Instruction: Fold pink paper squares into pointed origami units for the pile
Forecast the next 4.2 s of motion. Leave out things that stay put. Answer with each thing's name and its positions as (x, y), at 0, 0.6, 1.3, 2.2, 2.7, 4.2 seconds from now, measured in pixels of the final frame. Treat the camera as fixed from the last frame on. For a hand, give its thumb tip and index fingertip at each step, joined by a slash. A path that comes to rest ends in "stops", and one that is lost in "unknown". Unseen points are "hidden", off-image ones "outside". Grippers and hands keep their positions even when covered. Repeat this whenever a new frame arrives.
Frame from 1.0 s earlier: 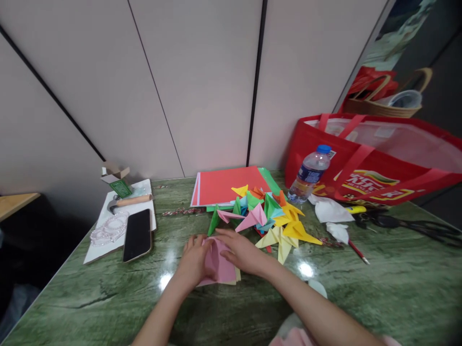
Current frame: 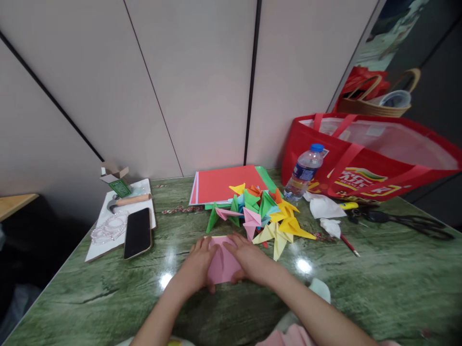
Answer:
pink paper square: (222, 260) (223, 259) (224, 257) (223, 230) (216, 234) (219, 243)
left hand: (210, 290)/(219, 248) (211, 281)/(221, 258) (212, 281)/(230, 261) (209, 233)/(199, 220) (221, 242)/(210, 218) (212, 234)/(216, 233)
right hand: (235, 286)/(224, 244) (236, 282)/(226, 248) (238, 282)/(226, 249) (230, 238)/(232, 243) (223, 248)/(227, 250) (224, 247)/(221, 233)

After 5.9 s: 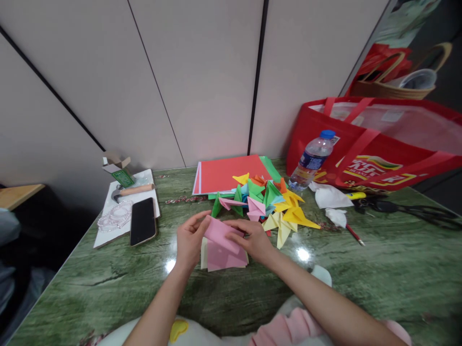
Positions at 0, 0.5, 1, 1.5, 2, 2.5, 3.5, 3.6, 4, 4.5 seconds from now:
pink paper square: (223, 235) (223, 235) (223, 235) (223, 235) (223, 235) (223, 236) (225, 241) (225, 242) (226, 246) (227, 247)
left hand: (211, 219)/(211, 212) (211, 220)/(210, 213) (211, 219)/(210, 212) (211, 219)/(210, 212) (211, 220)/(210, 215) (211, 219)/(210, 217) (216, 223)/(215, 223) (217, 224)/(216, 224) (221, 227)/(220, 228) (220, 226)/(219, 228)
right hand: (226, 235)/(221, 224) (227, 235)/(221, 225) (226, 235)/(222, 226) (226, 235)/(222, 226) (226, 235)/(222, 225) (227, 235)/(221, 226) (229, 232)/(226, 233) (229, 233)/(224, 234) (227, 237)/(222, 239) (229, 237)/(224, 239)

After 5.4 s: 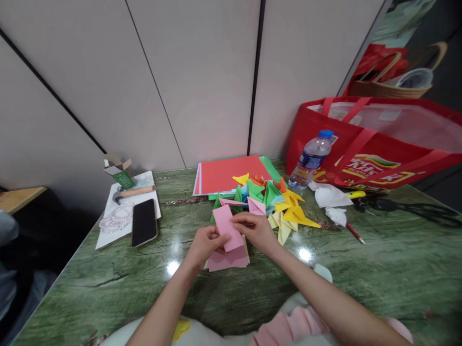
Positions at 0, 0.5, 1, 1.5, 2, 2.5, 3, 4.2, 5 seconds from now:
pink paper square: (228, 228) (229, 226) (228, 228) (226, 232) (224, 235) (225, 235) (224, 236) (227, 248) (225, 249)
left hand: (235, 238)/(231, 238) (237, 241)/(233, 241) (234, 237)/(232, 237) (227, 229)/(226, 229) (220, 224)/(217, 231) (213, 219)/(215, 225) (212, 219)/(211, 229) (230, 233)/(220, 248) (230, 239)/(224, 255)
right hand: (234, 226)/(230, 222) (235, 223)/(231, 220) (233, 225)/(229, 222) (232, 227)/(228, 225) (230, 229)/(226, 227) (231, 230)/(226, 228) (230, 231)/(225, 229) (233, 228)/(229, 217) (233, 234)/(225, 231)

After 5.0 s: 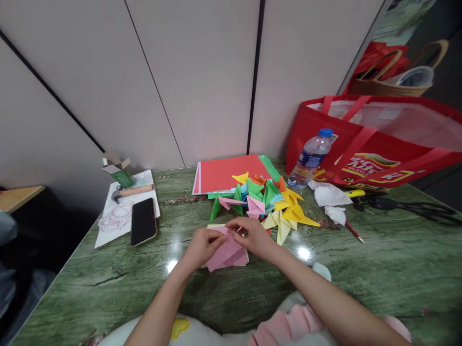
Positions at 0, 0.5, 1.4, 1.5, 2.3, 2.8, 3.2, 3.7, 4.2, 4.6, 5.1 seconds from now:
pink paper square: (224, 248) (222, 246) (229, 222) (228, 224) (225, 229) (226, 228) (227, 227) (224, 232) (225, 221) (226, 223) (234, 215)
left hand: (229, 237)/(223, 254) (223, 233)/(227, 238) (205, 221)/(206, 217) (210, 226)/(211, 212) (213, 237)/(215, 219) (216, 252)/(221, 218) (217, 236)/(220, 220) (215, 220)/(218, 218) (217, 221)/(220, 219) (220, 222)/(222, 220) (229, 231)/(227, 220)
right hand: (232, 233)/(224, 230) (232, 226)/(229, 222) (243, 211)/(242, 213) (242, 211)/(241, 212) (238, 214)/(235, 216) (239, 214)/(236, 215) (239, 213)/(235, 215) (237, 238)/(232, 237) (220, 248)/(219, 240) (220, 247)/(224, 241) (230, 228)/(230, 213)

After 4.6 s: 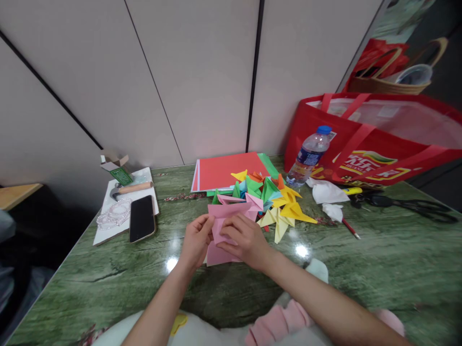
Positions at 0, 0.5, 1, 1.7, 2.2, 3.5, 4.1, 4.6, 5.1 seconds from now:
pink paper square: (224, 219) (232, 212) (231, 215) (228, 218) stops
left hand: (218, 218)/(220, 216) (227, 228)/(225, 217) (222, 223)/(223, 218) (223, 224)/(221, 218) (222, 223)/(220, 219) (223, 225)/(223, 226) stops
right hand: (218, 243)/(222, 238) (228, 225)/(228, 210) (228, 224)/(240, 202) (232, 219)/(231, 218) (229, 224)/(229, 220) stops

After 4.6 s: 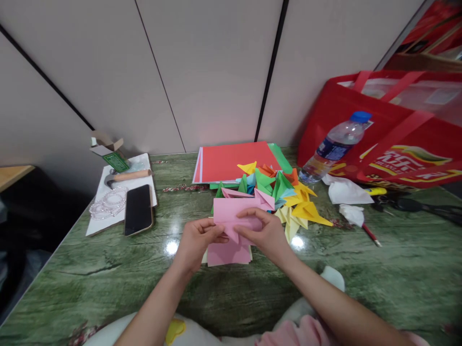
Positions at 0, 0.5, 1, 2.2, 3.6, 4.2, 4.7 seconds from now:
pink paper square: (235, 220) (234, 220) (232, 221) (230, 224) (228, 209) (216, 201) (235, 246)
left hand: (229, 227)/(229, 227) (228, 227)/(229, 225) (230, 231)/(230, 227) (234, 239)/(235, 236) (229, 222)/(231, 218) (218, 216)/(219, 212) (233, 250)/(230, 254)
right hand: (237, 226)/(238, 220) (237, 226)/(238, 219) (236, 229)/(237, 222) (234, 234)/(234, 228) (239, 225)/(253, 206) (247, 218)/(259, 200) (240, 223)/(239, 204)

